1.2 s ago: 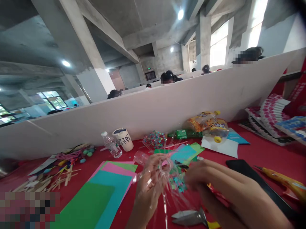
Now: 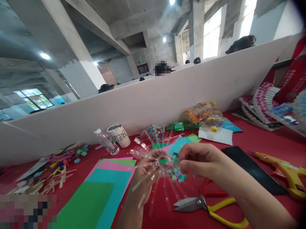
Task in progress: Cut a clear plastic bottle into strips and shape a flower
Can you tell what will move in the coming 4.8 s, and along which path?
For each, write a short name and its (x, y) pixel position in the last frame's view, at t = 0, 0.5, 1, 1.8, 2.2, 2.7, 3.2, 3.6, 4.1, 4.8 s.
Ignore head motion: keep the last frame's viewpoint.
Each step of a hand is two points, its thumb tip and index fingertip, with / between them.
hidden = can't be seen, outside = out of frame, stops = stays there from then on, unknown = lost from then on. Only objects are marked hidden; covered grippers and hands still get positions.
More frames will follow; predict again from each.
left hand: (167, 170)/(164, 153) (165, 162)/(163, 153) (165, 163)/(164, 154) (167, 159)/(162, 151) (169, 166)/(165, 152) (170, 167)/(166, 154) (166, 164)/(164, 154) (168, 167)/(165, 154) (160, 162)/(160, 152) (165, 161)/(163, 153)
right hand: (178, 164)/(183, 170) (176, 165)/(181, 168) (175, 166)/(183, 168) (204, 173)/(194, 177) (181, 163)/(175, 162) (179, 166)/(177, 168) (178, 161)/(183, 163) (183, 166)/(178, 165) (179, 163)/(184, 167) (177, 166)/(183, 168)

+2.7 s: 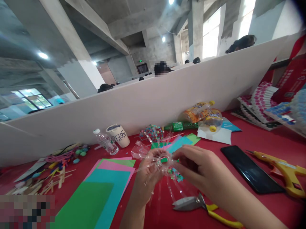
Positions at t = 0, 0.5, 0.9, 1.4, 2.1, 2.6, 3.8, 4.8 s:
clear plastic bottle top cut into strips: (164, 160) (162, 161) (162, 161) (160, 161) (160, 159) (160, 159) (156, 160) (157, 156)
left hand: (169, 166)/(165, 153) (164, 163)/(163, 153) (166, 167)/(163, 153) (158, 161)/(159, 152) (163, 161)/(162, 152) (163, 163)/(162, 153) (163, 158)/(159, 151) (163, 155)/(157, 150)
right hand: (177, 165)/(175, 167) (177, 161)/(181, 162) (181, 165)/(176, 164) (177, 163)/(182, 166) (175, 165)/(181, 168) (176, 163)/(178, 164) (191, 173)/(180, 174) (183, 157)/(178, 159)

